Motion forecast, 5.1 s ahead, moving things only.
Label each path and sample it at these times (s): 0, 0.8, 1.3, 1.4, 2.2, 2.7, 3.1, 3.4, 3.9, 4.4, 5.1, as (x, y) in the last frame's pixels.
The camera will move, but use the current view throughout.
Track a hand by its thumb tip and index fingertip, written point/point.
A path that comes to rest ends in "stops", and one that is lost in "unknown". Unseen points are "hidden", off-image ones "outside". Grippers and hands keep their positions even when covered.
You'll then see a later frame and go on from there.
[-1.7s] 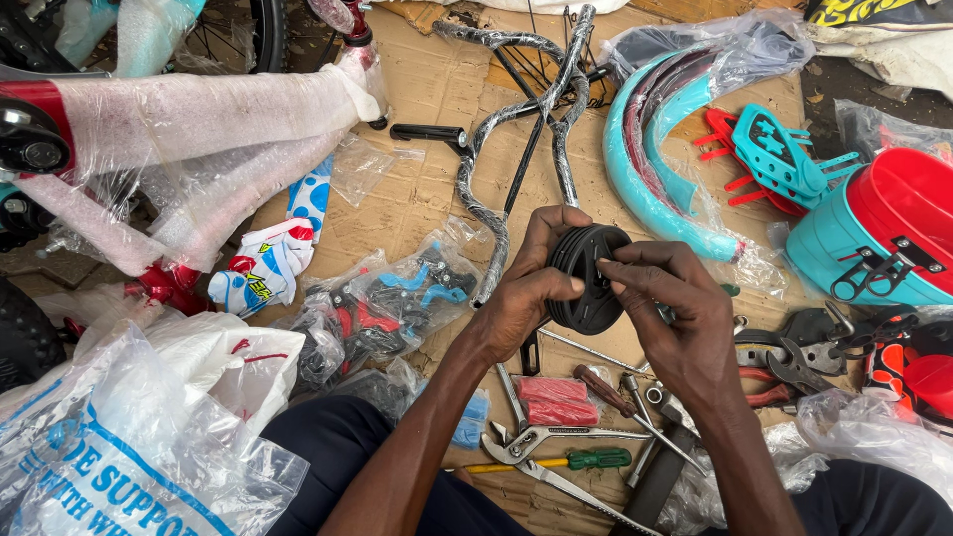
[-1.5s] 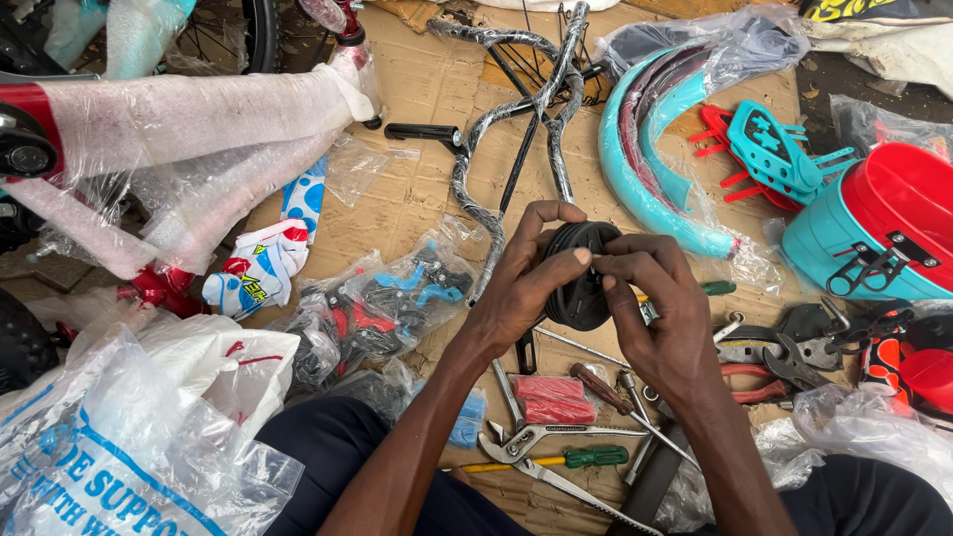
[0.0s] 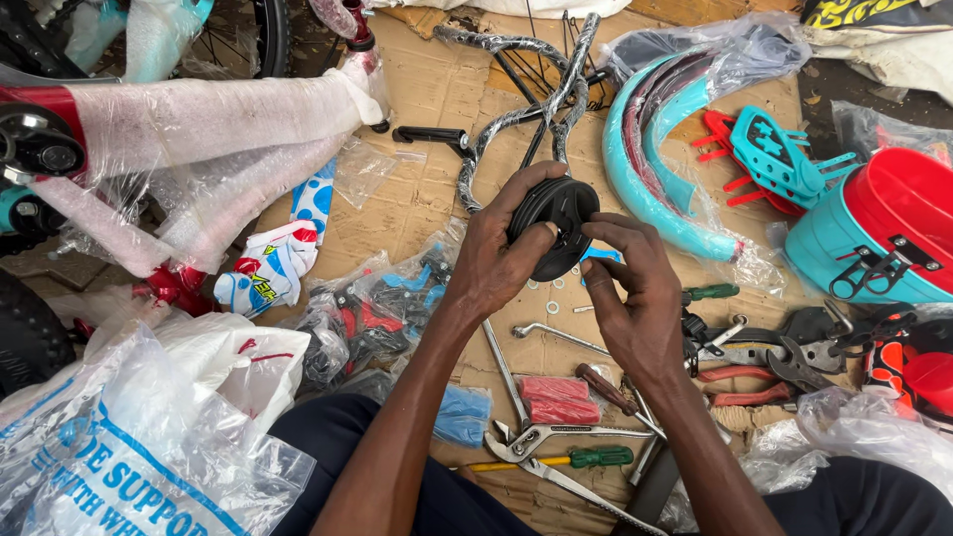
black training wheel with metal bracket: (554, 228) (545, 223) (539, 220) (533, 219) (520, 217) (516, 208) (523, 212) (520, 214) (529, 223) (535, 228) (542, 249)
silver groove-joint pliers: (533, 451) (533, 451) (533, 451) (533, 451) (533, 446) (667, 404) (908, 273) (617, 299) (567, 294) (567, 301) (553, 341)
left hand: (542, 234)/(559, 171) (544, 226)/(547, 166) (535, 221)/(541, 166) (530, 221)/(533, 167) (517, 221)/(513, 192) (514, 209)/(508, 183) (524, 220)/(517, 190) (517, 218)/(512, 187) (526, 228)/(522, 194) (532, 238)/(528, 202) (537, 269)/(538, 226)
right hand: (587, 265)/(586, 227) (566, 286)/(558, 247) (561, 283)/(551, 243) (550, 289)/(542, 248) (569, 507)/(561, 445) (697, 448)/(697, 392) (892, 293)/(906, 260) (599, 324)/(612, 269) (561, 340)/(546, 324) (554, 341)/(540, 330) (547, 343)/(528, 347)

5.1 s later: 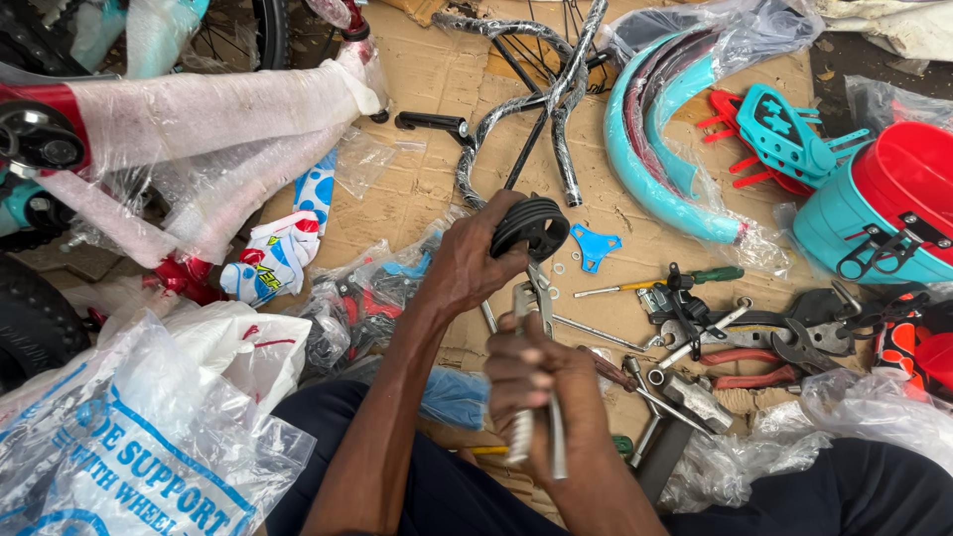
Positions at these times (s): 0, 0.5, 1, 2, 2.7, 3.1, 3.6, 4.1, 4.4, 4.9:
black training wheel with metal bracket: (530, 231) (514, 261) (519, 277) (518, 270) (530, 274) (533, 260) (546, 271) (527, 257) (496, 231) (501, 237)
silver groove-joint pliers: (536, 320) (559, 344) (574, 338) (556, 329) (565, 332) (568, 311) (573, 327) (564, 318) (534, 365) (517, 366)
left hand: (526, 252)/(526, 208) (470, 195)/(489, 224) (530, 215)/(538, 225) (531, 201)/(545, 209) (537, 206)/(545, 209) (517, 190)/(534, 186) (534, 206)/(545, 199) (502, 190)/(521, 186) (451, 176)/(477, 184) (467, 185)/(501, 185)
right hand: (534, 323)/(513, 327) (568, 350)/(554, 368) (565, 381)/(548, 421) (597, 372)/(524, 374) (589, 374)/(541, 373) (593, 353)/(529, 353) (573, 369)/(523, 366) (553, 376)/(526, 383) (569, 377)/(575, 357) (673, 282)/(662, 261)

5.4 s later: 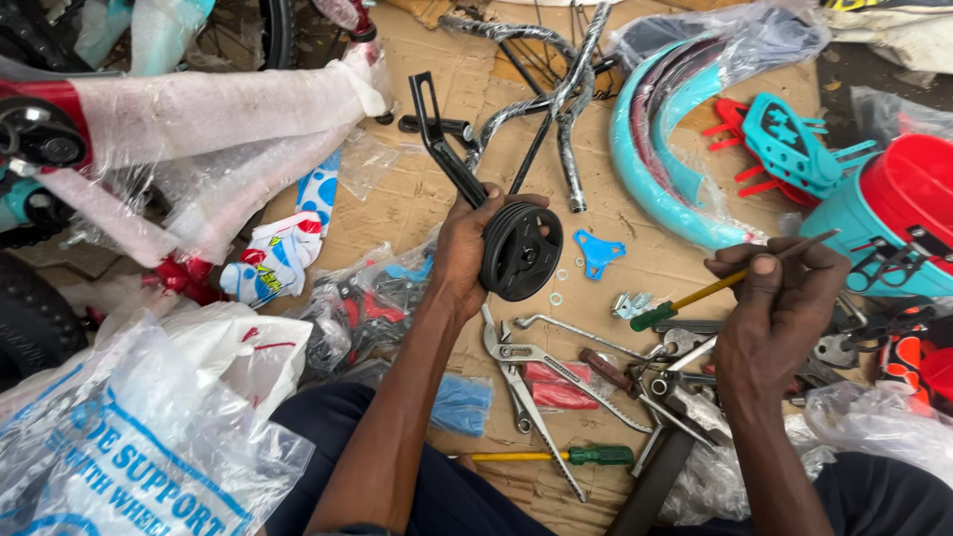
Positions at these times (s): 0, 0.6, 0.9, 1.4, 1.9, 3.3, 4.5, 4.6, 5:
black training wheel with metal bracket: (521, 250) (516, 247) (518, 253) (518, 257) (512, 247) (509, 259) (492, 234) (489, 240) (500, 241)
silver groove-joint pliers: (527, 371) (527, 371) (527, 371) (527, 371) (527, 371) (527, 371) (522, 370) (526, 372) (589, 343)
screwdriver with yellow shaft and green handle: (721, 283) (565, 277) (625, 353) (660, 360) (637, 378) (662, 329) (639, 373) stops
left hand: (493, 189)/(499, 197) (490, 190)/(505, 194) (496, 190)/(503, 194) (495, 201)/(499, 205) (482, 185)/(492, 189) (486, 202)/(492, 205) (462, 155)/(491, 177) (470, 157)/(487, 184) (463, 155)/(489, 186)
right hand: (756, 262)/(769, 264) (565, 285)/(561, 258) (551, 280)/(542, 252) (485, 311)/(549, 288) (527, 288)/(532, 276) (484, 318)/(542, 288) (531, 415)/(544, 364) (535, 410)/(549, 368) (576, 387)/(562, 369)

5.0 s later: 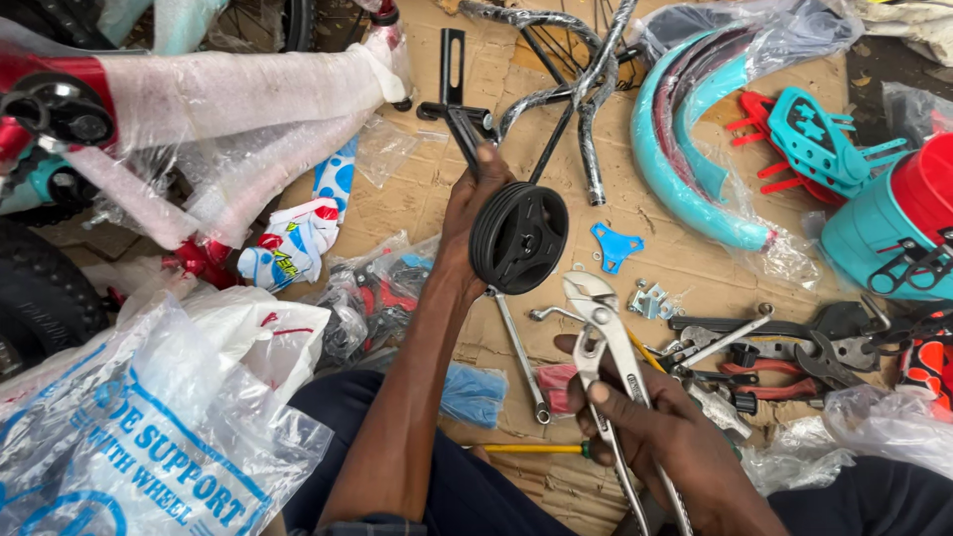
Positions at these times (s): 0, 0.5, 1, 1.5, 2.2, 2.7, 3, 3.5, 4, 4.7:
black training wheel with metal bracket: (520, 237) (539, 255) (537, 257) (528, 259) (532, 278) (532, 282) (533, 285) (523, 283) (508, 243) (532, 220)
silver groove-joint pliers: (606, 342) (582, 321) (576, 324) (575, 334) (572, 337) (571, 336) (567, 340) (566, 343) (580, 359) (559, 338)
left hand: (485, 148)/(509, 181) (501, 160)/(534, 187) (511, 160)/(538, 194) (516, 167)/(536, 206) (555, 198)/(554, 236) (562, 216)/(548, 242) (562, 223)/(548, 246) (543, 211)/(536, 238) (481, 170)/(502, 192) (506, 176)/(522, 166)
right hand: (593, 385)/(577, 367) (581, 348)/(546, 357) (563, 352)/(532, 358) (577, 373)/(576, 342) (597, 365)/(549, 363) (589, 362)/(547, 360) (571, 372)/(542, 358) (566, 378)/(565, 335) (566, 384)/(570, 335) (649, 238)/(640, 235)

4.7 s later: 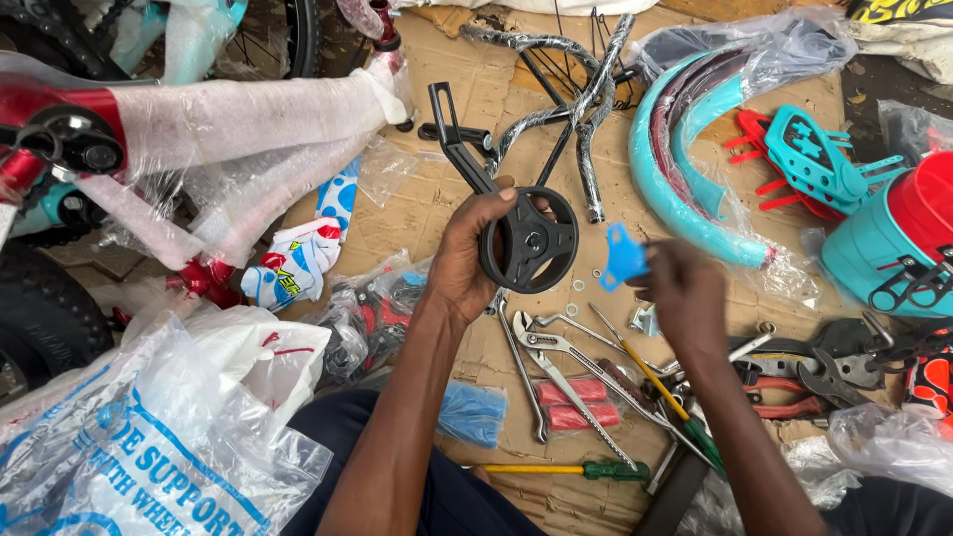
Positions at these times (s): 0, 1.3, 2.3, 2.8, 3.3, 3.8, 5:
black training wheel with metal bracket: (529, 238) (565, 258) (593, 260) (594, 262) (598, 261) (590, 264) (573, 257)
blue three-pronged hub cap: (624, 258) (572, 292) (596, 283) (584, 279) (588, 278) (584, 280) (593, 268)
left hand: (503, 196)/(519, 185) (570, 299)/(573, 176) (600, 295)/(575, 204) (625, 314)/(594, 250) (624, 308)/(594, 253) (628, 314)/(600, 241) (596, 289)/(580, 236)
right hand: (646, 254)/(637, 250) (605, 296)/(624, 286) (624, 304)/(641, 252) (627, 302)/(641, 255) (631, 306)/(650, 261) (616, 288)/(621, 244) (591, 283)/(591, 219)

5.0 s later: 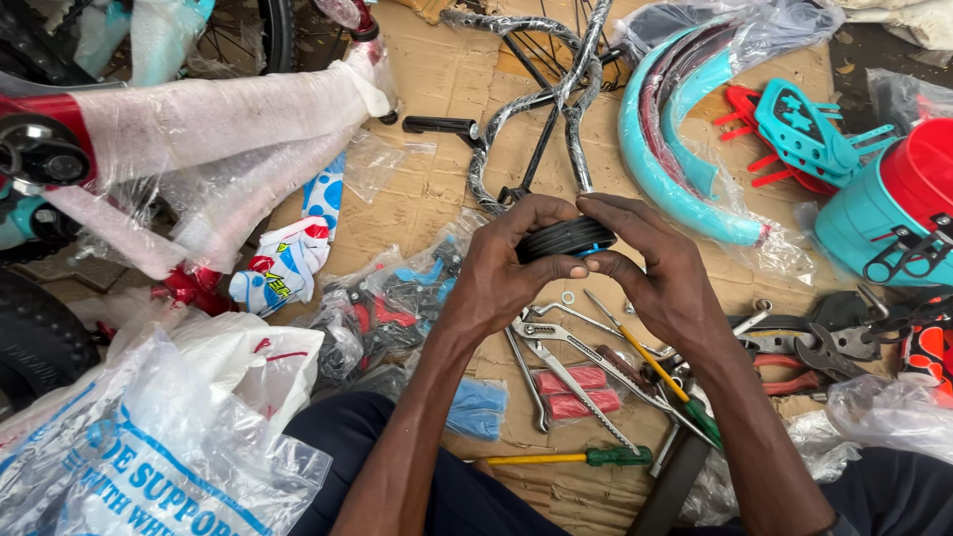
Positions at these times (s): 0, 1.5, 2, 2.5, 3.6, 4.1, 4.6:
black training wheel with metal bracket: (566, 241) (555, 244) (553, 242) (485, 208) hidden hidden hidden
blue three-pronged hub cap: (587, 252) (555, 263) (551, 275) (471, 215) hidden hidden hidden
left hand: (590, 273)/(573, 219) (587, 297)/(576, 215) (583, 279)/(565, 239) (433, 175)/(467, 144) (511, 200)/(549, 269) (480, 198)/(526, 252) (502, 201)/(537, 259)
right hand: (585, 268)/(583, 201) (582, 278)/(583, 220) (576, 261)/(582, 217) (547, 288)/(558, 246) (866, 340)/(895, 334) (772, 462)/(908, 377) unknown

